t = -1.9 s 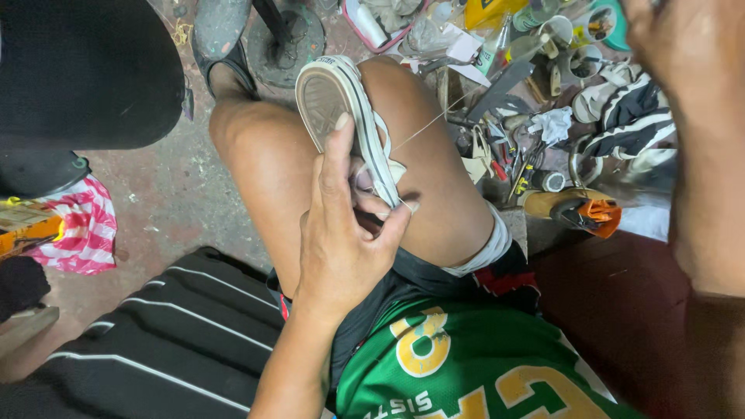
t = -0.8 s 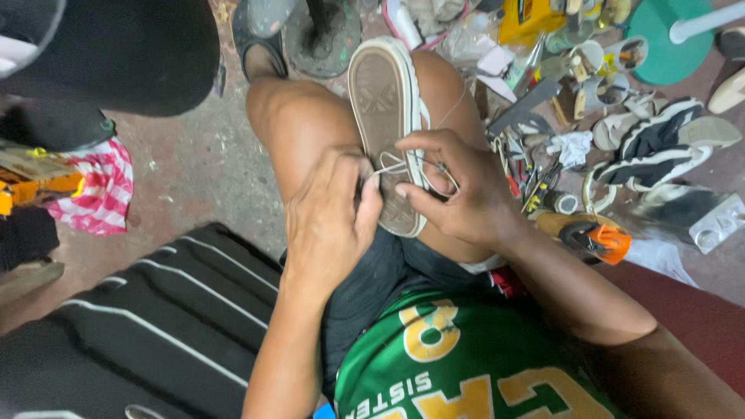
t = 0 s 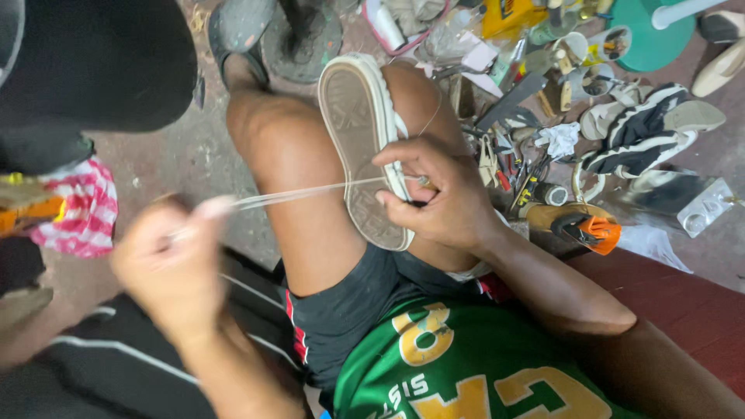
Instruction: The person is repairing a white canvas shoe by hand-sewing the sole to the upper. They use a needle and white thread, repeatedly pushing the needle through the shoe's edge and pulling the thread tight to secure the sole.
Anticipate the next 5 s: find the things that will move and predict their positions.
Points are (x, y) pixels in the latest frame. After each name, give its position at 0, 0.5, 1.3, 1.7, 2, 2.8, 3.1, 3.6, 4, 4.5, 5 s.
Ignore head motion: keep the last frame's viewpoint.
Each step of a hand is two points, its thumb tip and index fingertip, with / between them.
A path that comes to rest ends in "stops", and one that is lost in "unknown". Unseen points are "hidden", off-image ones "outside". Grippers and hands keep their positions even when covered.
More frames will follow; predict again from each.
white canvas shoe with brown sole: (367, 151) (355, 161) (358, 146) (365, 146) (365, 152) (356, 142) (374, 143) (371, 138) (360, 145) (352, 155) (344, 148)
wooden-handled sewing awl needle: (421, 180) (420, 192) (438, 174) (432, 181) (425, 190) (453, 197) (464, 199) (452, 182) (444, 169) (434, 154) (417, 153)
white sewing thread: (305, 192) (323, 191) (357, 187) (368, 187) (360, 207) (359, 180) stops
left hand: (241, 200)/(207, 240) (347, 214)/(323, 181) (337, 192)/(332, 213) (376, 195)/(347, 185) (379, 203)/(335, 212) (339, 200)/(304, 181) (394, 202)/(359, 162) (394, 198)/(357, 160) (392, 193)/(352, 158) (383, 196)/(341, 160) (376, 188)/(335, 150)
right hand: (381, 199)/(380, 160) (394, 234)/(401, 124) (415, 206)/(424, 168) (478, 155)/(474, 175) (393, 193)/(406, 200) (471, 157)/(452, 138) (434, 190)/(411, 169) (433, 191)/(407, 166) (421, 189)/(399, 166) (410, 166)/(395, 158) (390, 165)/(389, 158)

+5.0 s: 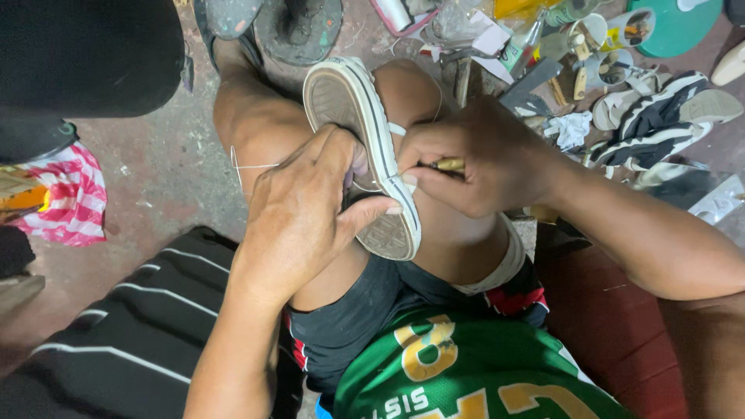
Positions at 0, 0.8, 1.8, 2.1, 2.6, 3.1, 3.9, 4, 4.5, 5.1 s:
white canvas shoe with brown sole: (363, 157) (389, 165) (392, 166) (390, 160) (385, 163) (402, 168) (399, 179) (393, 175) (400, 179) (409, 175)
wooden-handled sewing awl needle: (445, 165) (424, 190) (407, 195) (425, 182) (527, 152) (521, 206) (498, 207) (496, 209) (593, 94) (506, 153)
white sewing thread: (258, 166) (357, 221) (384, 198) (394, 191) (420, 166) (444, 189) (424, 208) (431, 219) (465, 156) (485, 139)
left hand: (396, 205)/(353, 161) (277, 238)/(298, 252) (378, 197)/(366, 171) (385, 198)/(373, 175) (417, 199)/(365, 151) (451, 212)/(447, 189) (407, 220)/(399, 158) (432, 231)/(423, 159) (449, 244)/(408, 139) (418, 239)/(421, 188)
right hand: (413, 177)/(412, 169) (447, 193)/(443, 184) (418, 213)/(448, 188) (424, 205)/(459, 180) (486, 154)/(535, 160) (473, 203)/(516, 193) (464, 224)/(457, 212) (458, 225)/(457, 216) (581, 84)/(596, 79) (459, 215)/(442, 176)

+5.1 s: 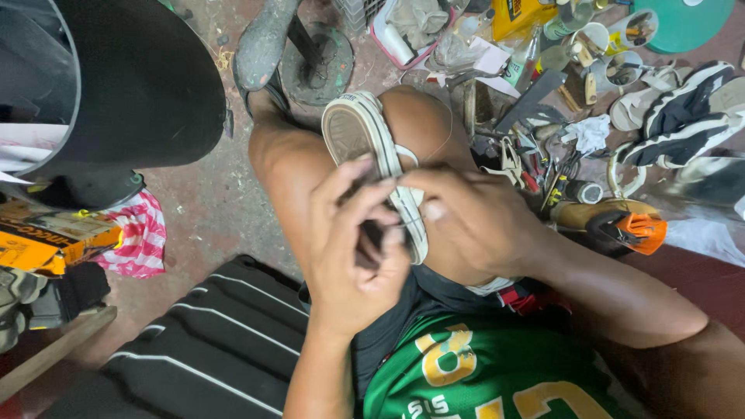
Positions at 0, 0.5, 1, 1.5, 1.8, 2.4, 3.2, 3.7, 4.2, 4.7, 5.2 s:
white canvas shoe with brown sole: (376, 175) (370, 185) (364, 195) (360, 182) (365, 180) (370, 182) (375, 178) (382, 191) (459, 173) (413, 156) (396, 163)
wooden-handled sewing awl needle: (472, 149) (424, 196) (409, 200) (407, 196) (431, 200) (406, 182) (422, 177) (434, 173) (553, 166) (590, 143) (472, 58)
white sewing thread: (442, 137) (379, 202) (357, 208) (323, 206) (360, 196) (359, 197) (353, 215) (324, 198) (452, 178) (461, 129) (390, 174)
left hand: (392, 229)/(378, 179) (354, 222)/(344, 215) (345, 221)/(338, 214) (247, 225)/(223, 235) (349, 225)/(332, 198) (350, 197)/(340, 217) (389, 213)/(349, 217) (295, 197)/(273, 194) (466, 228)/(421, 172) (389, 188)/(387, 150) (348, 170)/(382, 150)
right hand: (433, 207)/(411, 174) (391, 224)/(390, 177) (379, 226)/(369, 185) (373, 213)/(369, 175) (408, 242)/(407, 138) (388, 242)/(411, 174) (411, 181)/(415, 196) (413, 183)/(419, 196) (561, 137)/(544, 156) (587, 115)/(570, 124) (446, 52)/(423, 23)

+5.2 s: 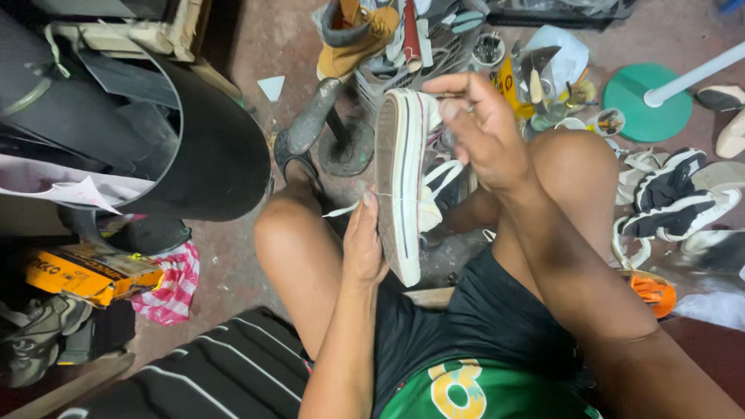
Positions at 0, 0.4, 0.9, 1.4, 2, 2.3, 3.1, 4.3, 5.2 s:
white canvas shoe with brown sole: (406, 186) (425, 181) (458, 184) (456, 174) (448, 173) (457, 168) (443, 165) (436, 169) (439, 181)
wooden-handled sewing awl needle: (459, 102) (460, 89) hidden hidden hidden hidden (465, 84) (459, 93) (447, 91)
white sewing thread: (402, 198) (418, 193) (462, 177) (463, 184) (448, 170) (466, 176) (431, 179) (427, 186) (418, 182)
left hand: (368, 195)/(396, 182) (391, 196)/(413, 178) (431, 233)/(429, 179) (426, 248)/(425, 179) (424, 239)/(398, 160) (416, 237)/(417, 169) (400, 208)/(389, 206) (423, 218)/(424, 220) (555, 316)/(528, 292)
right hand: (438, 97)/(424, 81) (459, 118)/(423, 89) (480, 94)/(420, 99) (482, 89)/(412, 90) (459, 88)/(410, 102) (485, 88)/(420, 87) (439, 97)/(427, 77) (434, 100)/(422, 81) (458, 92)/(392, 91)

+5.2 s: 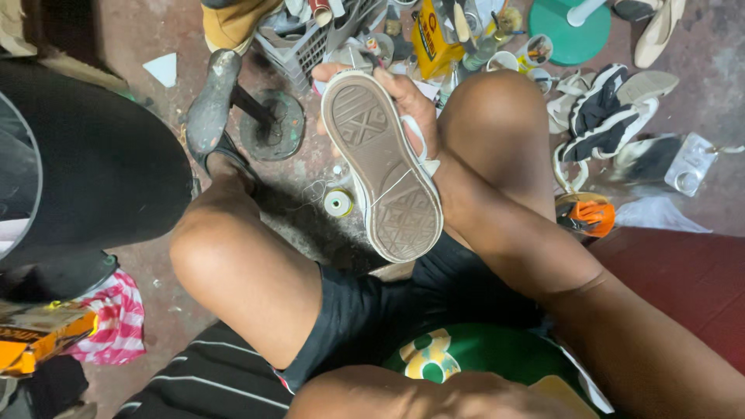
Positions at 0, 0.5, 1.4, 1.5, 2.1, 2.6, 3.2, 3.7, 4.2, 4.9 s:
white canvas shoe with brown sole: (382, 166) (364, 165) (340, 158) (337, 158) (348, 183) (345, 194) (344, 192) (347, 181) stops
wooden-handled sewing awl needle: (373, 57) (365, 57) (396, 194) (392, 191) (418, 197) (620, 64) (482, 140) (386, 192) (396, 181) (410, 164)
white sewing thread: (393, 184) (393, 184) (393, 184) (393, 184) (377, 198) (424, 179) (341, 204) stops
left hand: (530, 323)/(500, 310) (362, 220)/(286, 162) (381, 227)/(291, 156) (381, 229)/(292, 155) (381, 244)/(306, 170) (382, 237)/(299, 174) (380, 232)/(328, 212) (380, 222)/(332, 206) (372, 213)/(330, 204) (369, 205)/(324, 199)
right hand: (384, 59)/(307, 64) (352, 92)/(330, 68) (385, 203)/(377, 180) (380, 201)/(377, 175) (407, 232)/(413, 231) (609, 74)/(600, 89) (410, 203)/(381, 189) (405, 199)/(379, 186) (415, 203)/(380, 184) (392, 181)/(377, 181)

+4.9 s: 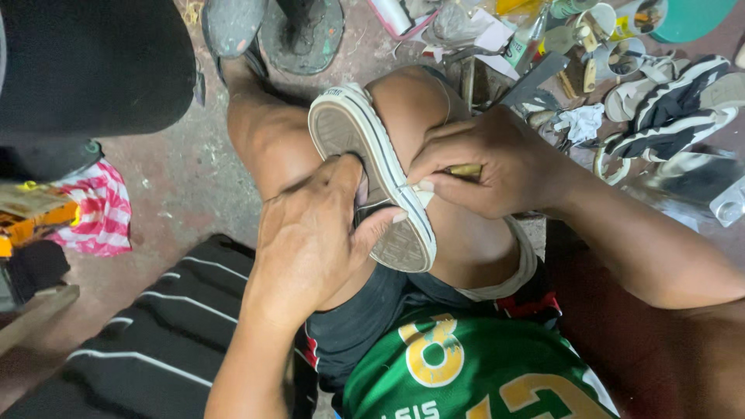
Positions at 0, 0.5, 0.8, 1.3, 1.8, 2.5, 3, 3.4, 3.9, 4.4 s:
white canvas shoe with brown sole: (375, 177) (368, 179) (366, 187) (392, 179) (395, 177) (378, 186) (362, 197) (355, 198) stops
wooden-handled sewing awl needle: (461, 170) (440, 174) (434, 180) (469, 161) (478, 170) (395, 199) (377, 206) (372, 209) (375, 207) (382, 203)
white sewing thread: (372, 205) (372, 205) (372, 205) (372, 205) (394, 210) (349, 235) (358, 224) (355, 229) (358, 225) (366, 218)
left hand: (402, 212)/(350, 192) (397, 213)/(352, 179) (391, 215)/(342, 187) (381, 244)/(336, 200) (382, 222)/(367, 210) (256, 245)/(275, 251) (344, 225)/(344, 208) (343, 225)/(340, 210) (353, 226)/(343, 218) (357, 225)/(349, 218)
right hand: (434, 185)/(416, 181) (416, 187)/(408, 179) (407, 192)/(405, 185) (441, 180)/(444, 177) (446, 180)/(443, 176) (418, 204)/(413, 192) (407, 208)/(399, 195) (402, 211)/(395, 200) (409, 209)/(399, 202) (388, 218)/(428, 196)

